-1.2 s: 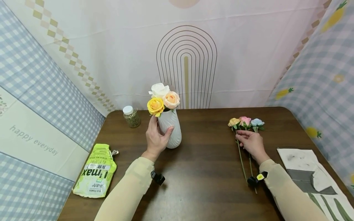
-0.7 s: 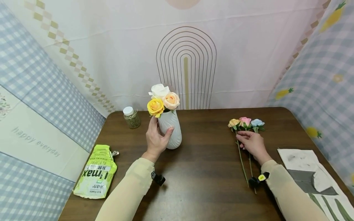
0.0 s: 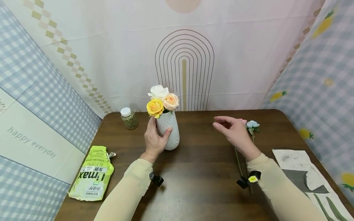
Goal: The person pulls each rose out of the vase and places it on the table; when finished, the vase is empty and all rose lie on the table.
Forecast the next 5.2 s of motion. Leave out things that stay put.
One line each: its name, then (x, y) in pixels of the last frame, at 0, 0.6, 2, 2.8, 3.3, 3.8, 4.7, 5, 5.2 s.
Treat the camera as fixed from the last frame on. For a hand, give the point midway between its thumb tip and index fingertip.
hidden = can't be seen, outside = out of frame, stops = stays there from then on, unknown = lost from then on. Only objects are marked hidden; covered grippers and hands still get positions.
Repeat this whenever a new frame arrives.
peach rose: (171, 102) (171, 102) (172, 99) (176, 96) (179, 93) (178, 92) (184, 89) stops
right hand: (216, 122) (176, 111) (170, 104) (172, 105) (173, 100) (172, 102) (174, 103) stops

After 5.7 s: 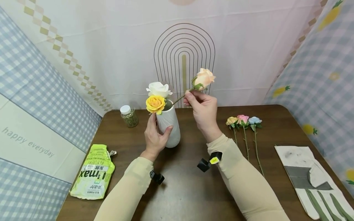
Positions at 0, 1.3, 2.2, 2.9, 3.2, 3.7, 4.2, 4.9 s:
peach rose: (204, 79) (272, 87) (251, 108) (228, 117) (229, 118) (228, 120) (225, 123) (226, 124)
right hand: (187, 93) (245, 88) (241, 121) (227, 127) (227, 128) (227, 130) (225, 133) (227, 133)

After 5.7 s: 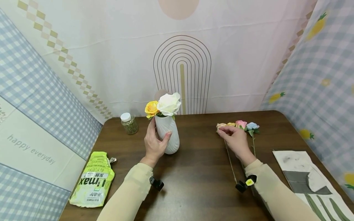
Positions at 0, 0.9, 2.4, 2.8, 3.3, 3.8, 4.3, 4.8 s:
white rose: (169, 104) (169, 104) (178, 99) (174, 95) (177, 96) (185, 92) (192, 93) (195, 93)
right hand: (219, 130) (179, 119) (171, 108) (169, 109) (169, 109) (175, 104) (177, 103) (178, 103)

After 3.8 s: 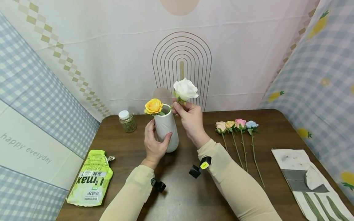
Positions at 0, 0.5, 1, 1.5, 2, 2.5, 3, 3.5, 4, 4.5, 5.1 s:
white rose: (185, 90) (193, 91) (195, 92) (193, 91) (192, 93) (195, 94) (193, 90) (193, 89) (207, 87) (233, 81) (269, 92)
right hand: (175, 103) (177, 102) (178, 101) (176, 102) (176, 105) (177, 103) (175, 101) (175, 101) (185, 94) (210, 84) (243, 96)

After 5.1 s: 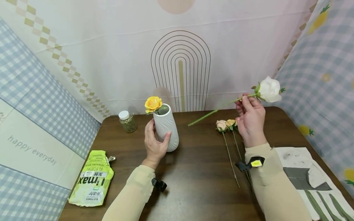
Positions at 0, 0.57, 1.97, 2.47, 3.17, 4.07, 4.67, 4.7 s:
white rose: (269, 90) (238, 103) (207, 121) (202, 125) (197, 127) (209, 124) stops
right hand: (243, 95) (237, 117) (214, 132) (211, 137) (208, 148) (217, 145) stops

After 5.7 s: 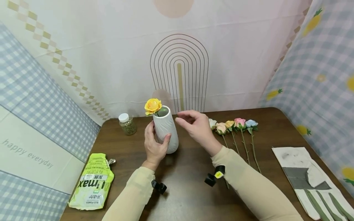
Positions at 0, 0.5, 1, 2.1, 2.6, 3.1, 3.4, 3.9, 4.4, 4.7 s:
bright yellow rose: (153, 106) (153, 106) (153, 110) (168, 106) (167, 107) (175, 99) (180, 97) (184, 97) (180, 98) (177, 98)
right hand: (179, 117) (159, 112) (156, 112) (166, 113) (168, 115) (172, 108) (174, 104) (175, 103) (169, 108) (169, 109)

